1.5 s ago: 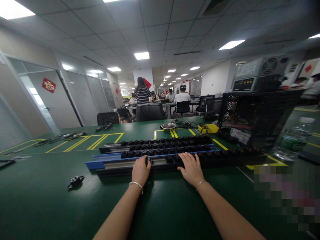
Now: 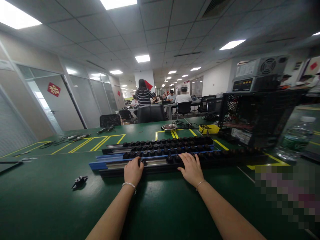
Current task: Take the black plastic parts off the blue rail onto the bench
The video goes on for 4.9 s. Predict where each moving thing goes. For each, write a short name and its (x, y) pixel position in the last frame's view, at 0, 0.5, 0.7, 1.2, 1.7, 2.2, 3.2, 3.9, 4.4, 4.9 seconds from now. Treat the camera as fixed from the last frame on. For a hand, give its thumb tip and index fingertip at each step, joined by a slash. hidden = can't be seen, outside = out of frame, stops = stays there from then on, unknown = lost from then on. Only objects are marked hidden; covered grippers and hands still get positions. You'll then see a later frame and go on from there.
black plastic clip: (140, 161) (139, 162) (138, 162) (137, 162) (137, 162) (134, 162) (130, 162) (127, 163) (125, 162) (120, 163)
left hand: (141, 163)/(140, 158) (140, 163)/(139, 158) (139, 163)/(138, 158) (138, 163)/(137, 158) (138, 163)/(137, 158) (135, 163)/(134, 159) (131, 163)/(130, 159) (128, 164)/(127, 160) (125, 164)/(124, 160) (121, 164)/(120, 160)

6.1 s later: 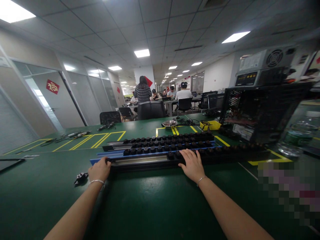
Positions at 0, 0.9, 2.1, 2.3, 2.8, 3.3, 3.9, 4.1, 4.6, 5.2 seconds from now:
black plastic clip: (107, 161) (102, 161) (95, 167) (94, 171) (94, 174) (90, 173) stops
left hand: (108, 161)/(108, 159) (104, 162)/(103, 160) (95, 166)/(95, 165) (96, 172)/(96, 170) (96, 174)/(97, 172) (91, 173)/(90, 171) (123, 156)/(122, 151) (151, 157)/(151, 151) (171, 156)/(167, 152) (172, 156)/(168, 153)

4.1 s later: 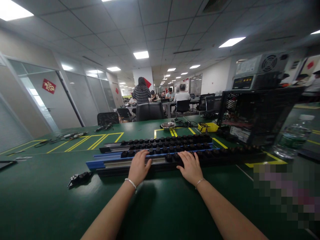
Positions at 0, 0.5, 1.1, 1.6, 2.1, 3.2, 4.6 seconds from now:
black plastic clip: (169, 159) (167, 158) (167, 158) (167, 158) (165, 158) (162, 158) (160, 158)
left hand: (149, 159)/(149, 153) (170, 158)/(166, 154) (170, 159)/(166, 155) (169, 158)/(166, 155) (168, 159)/(164, 155) (164, 159)/(161, 155) (162, 159)/(159, 155)

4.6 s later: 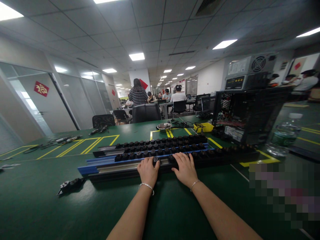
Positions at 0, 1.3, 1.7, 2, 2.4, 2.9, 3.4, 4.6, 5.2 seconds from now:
black plastic clip: (155, 161) (153, 160) (153, 161) (153, 161) (152, 161) (150, 161) (150, 161) (149, 161) (147, 161)
left hand: (157, 162)/(154, 158) (155, 162)/(152, 158) (155, 162)/(152, 158) (154, 162)/(151, 158) (154, 162)/(151, 158) (152, 162)/(150, 158) (153, 162)/(149, 158) (151, 162)/(148, 159) (149, 162)/(146, 159)

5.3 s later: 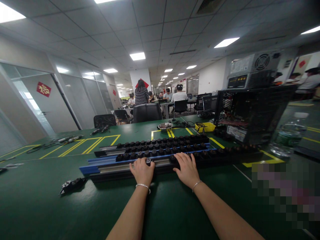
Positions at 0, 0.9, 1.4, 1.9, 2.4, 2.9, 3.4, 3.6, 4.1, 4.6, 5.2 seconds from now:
black plastic clip: (149, 161) (147, 162) (147, 161) (147, 162) (147, 161) (145, 162) (144, 162) (144, 162) (142, 162) stops
left hand: (150, 162)/(147, 159) (150, 162)/(146, 160) (149, 162)/(146, 160) (149, 162)/(146, 160) (149, 162)/(145, 160) (147, 163)/(144, 160) (146, 162)/(143, 160) (146, 162)/(143, 159) (145, 162)/(141, 159) stops

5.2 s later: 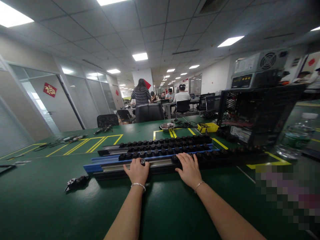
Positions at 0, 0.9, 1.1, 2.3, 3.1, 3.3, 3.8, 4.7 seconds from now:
black plastic clip: (142, 162) (142, 161) (140, 162) (136, 164) (134, 164) (134, 164) (132, 164) (129, 164)
left hand: (145, 162)/(142, 160) (144, 162)/(141, 160) (143, 162)/(140, 160) (139, 163)/(134, 162) (137, 164)/(134, 163) (137, 164)/(133, 162) (135, 164)/(131, 163) (131, 164)/(128, 163)

